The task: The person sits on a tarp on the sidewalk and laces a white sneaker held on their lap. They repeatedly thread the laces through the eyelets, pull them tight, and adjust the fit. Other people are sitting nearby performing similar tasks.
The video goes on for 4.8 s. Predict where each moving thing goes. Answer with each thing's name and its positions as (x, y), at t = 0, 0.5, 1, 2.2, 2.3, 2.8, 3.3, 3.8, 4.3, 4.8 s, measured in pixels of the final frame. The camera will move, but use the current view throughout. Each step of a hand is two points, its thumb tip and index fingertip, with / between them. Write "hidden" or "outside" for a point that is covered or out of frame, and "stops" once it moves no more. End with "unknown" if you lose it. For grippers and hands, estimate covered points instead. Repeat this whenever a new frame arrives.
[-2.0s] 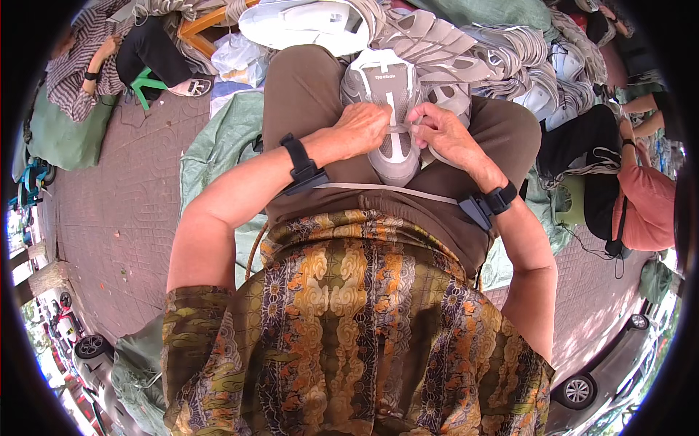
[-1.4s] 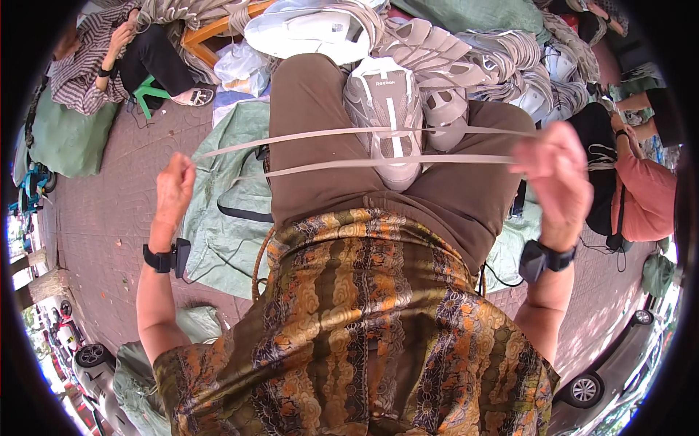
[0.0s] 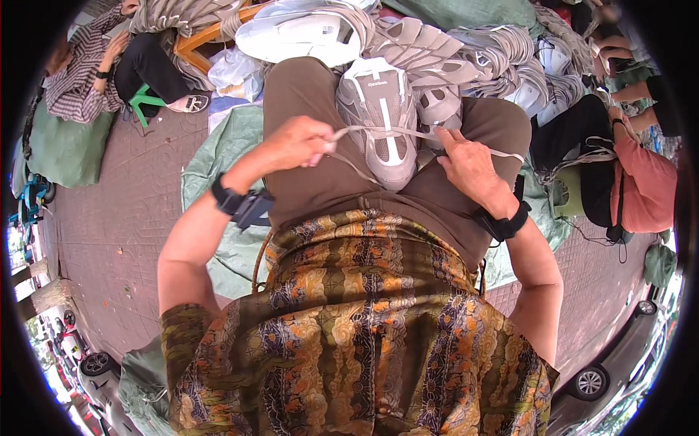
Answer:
flat beige shoelace: (389, 131) (386, 133) (394, 132) (376, 139) (385, 134) (368, 141) (364, 144) (381, 136) (389, 132) (388, 135)
left hand: (331, 147)/(325, 156) (159, 183)/(163, 188) (148, 193)/(147, 187) (135, 233)/(133, 235) (139, 243)/(139, 243) (132, 230)/(131, 226) (196, 145)/(199, 137) (344, 95)/(347, 90) (361, 119)/(363, 117) (363, 126)/(366, 123)
right hand: (447, 157)/(443, 133) (498, 143)/(499, 143) (602, 168)/(602, 161) (632, 268)/(635, 261) (631, 266)/(636, 263) (634, 264)/(635, 265) (618, 188)/(615, 185) (432, 115)/(432, 119) (422, 131)/(413, 127) (412, 131)/(409, 125)

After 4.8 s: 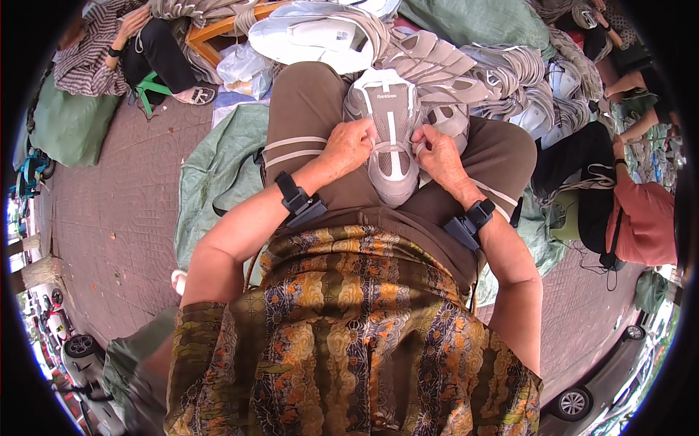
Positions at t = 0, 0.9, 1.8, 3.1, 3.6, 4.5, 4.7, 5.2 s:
grey and white sneaker upper: (390, 136) (389, 136) (392, 136) (393, 135) (410, 132) (404, 132) (403, 132) (397, 137)
flat beige shoelace: (393, 147) (392, 147) (393, 148) (396, 146) (416, 148) (414, 142) (412, 138) (403, 142)
left hand: (370, 137)/(372, 133) (370, 142)/(370, 140) (374, 138)/(378, 128) (377, 142)/(374, 141) (405, 147)/(407, 140) (403, 135)/(400, 136) (398, 136)/(395, 135) (411, 111)/(423, 103)
right hand: (418, 146)/(415, 139) (413, 145)/(411, 139) (425, 132)/(414, 123) (414, 141)/(416, 139) (434, 146)/(436, 144) (415, 133)/(420, 130) (417, 125)/(418, 122) (408, 90)/(401, 97)

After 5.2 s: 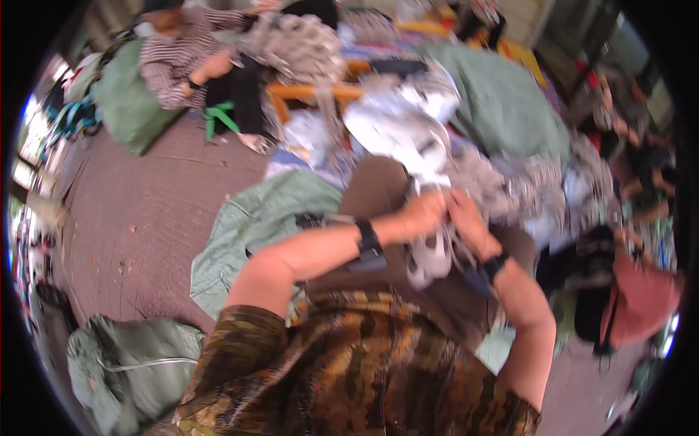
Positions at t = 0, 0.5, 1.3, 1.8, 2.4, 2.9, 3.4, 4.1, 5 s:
left hand: (447, 214)/(457, 209) (445, 201)/(446, 207) (475, 209)/(470, 213) unknown
right hand: (447, 196)/(440, 201) (451, 203)/(451, 205) (434, 214)/(427, 215) (439, 206)/(435, 207) (465, 172)/(448, 158) (453, 217)/(450, 227) (453, 196)/(450, 204) stops

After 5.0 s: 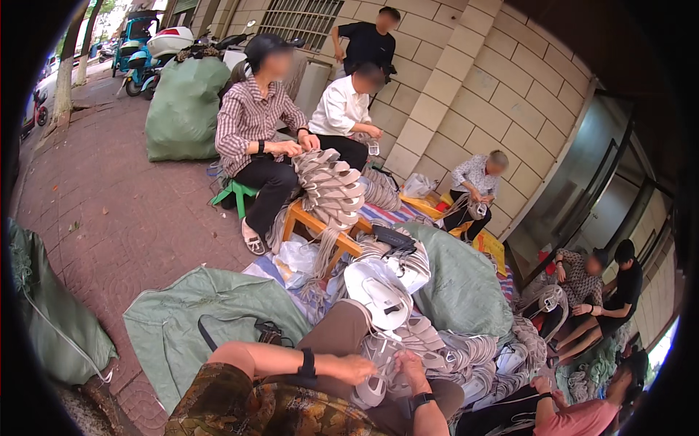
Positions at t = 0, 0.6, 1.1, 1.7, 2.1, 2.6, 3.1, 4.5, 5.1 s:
left hand: (362, 378)/(373, 374) (435, 318)/(456, 259) (362, 381)/(365, 375) (355, 368)/(361, 364) (357, 364)/(358, 361) (355, 365)/(356, 362) (355, 369)/(366, 364) (346, 372)/(351, 369) (352, 399)/(375, 395)
right hand: (400, 353)/(395, 357) (403, 354)/(400, 360) (398, 354)/(394, 358) (394, 352)/(387, 358) (395, 350)/(388, 356) (395, 351)/(388, 356) (392, 351)/(386, 355) (390, 349)/(385, 355) (393, 341)/(388, 348)

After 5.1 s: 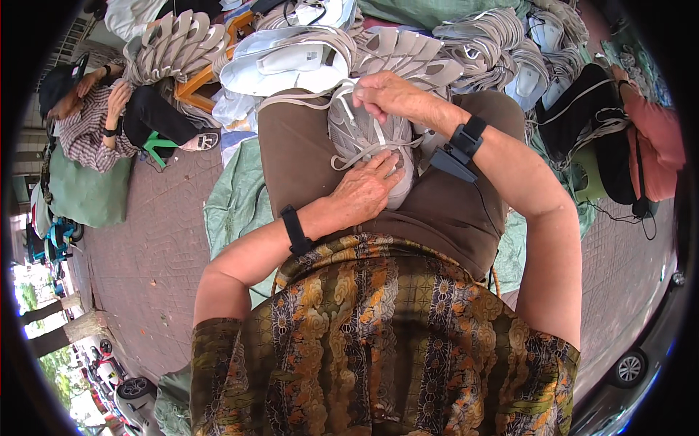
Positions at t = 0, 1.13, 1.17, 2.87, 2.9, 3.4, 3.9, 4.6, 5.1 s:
flat beige shoelace: (377, 148) (368, 129) (370, 129) (388, 148) (386, 150) (367, 158) (373, 154) (347, 170) (362, 162)
left hand: (381, 195)/(401, 172) (391, 151)/(392, 141) (393, 151)/(392, 142) (377, 193)/(396, 174) (377, 194)/(397, 175) (382, 190)/(402, 172) (385, 195)/(400, 173) (375, 168)/(387, 162) (371, 123)/(384, 114)
right hand: (354, 95)/(359, 106) (349, 44)/(343, 58) (349, 45)/(343, 58) (359, 41)/(351, 57) (357, 32)/(351, 52) (343, 22)/(343, 46) outside outside unknown

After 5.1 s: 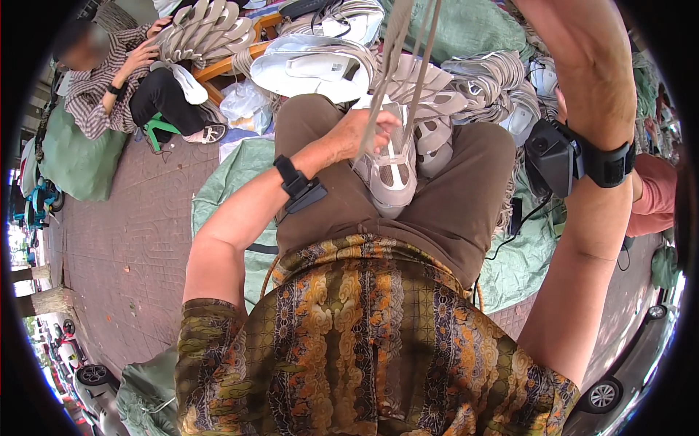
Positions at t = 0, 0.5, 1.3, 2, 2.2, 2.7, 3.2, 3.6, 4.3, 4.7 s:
left hand: (386, 136)/(398, 130) (303, 76)/(314, 85) (245, 137)/(247, 125) (339, 148)/(345, 145) (336, 151)/(341, 147) (261, 153)/(265, 147) (192, 187)/(191, 185) (174, 195)/(173, 194) (158, 239)/(158, 237) (150, 247)/(151, 245)

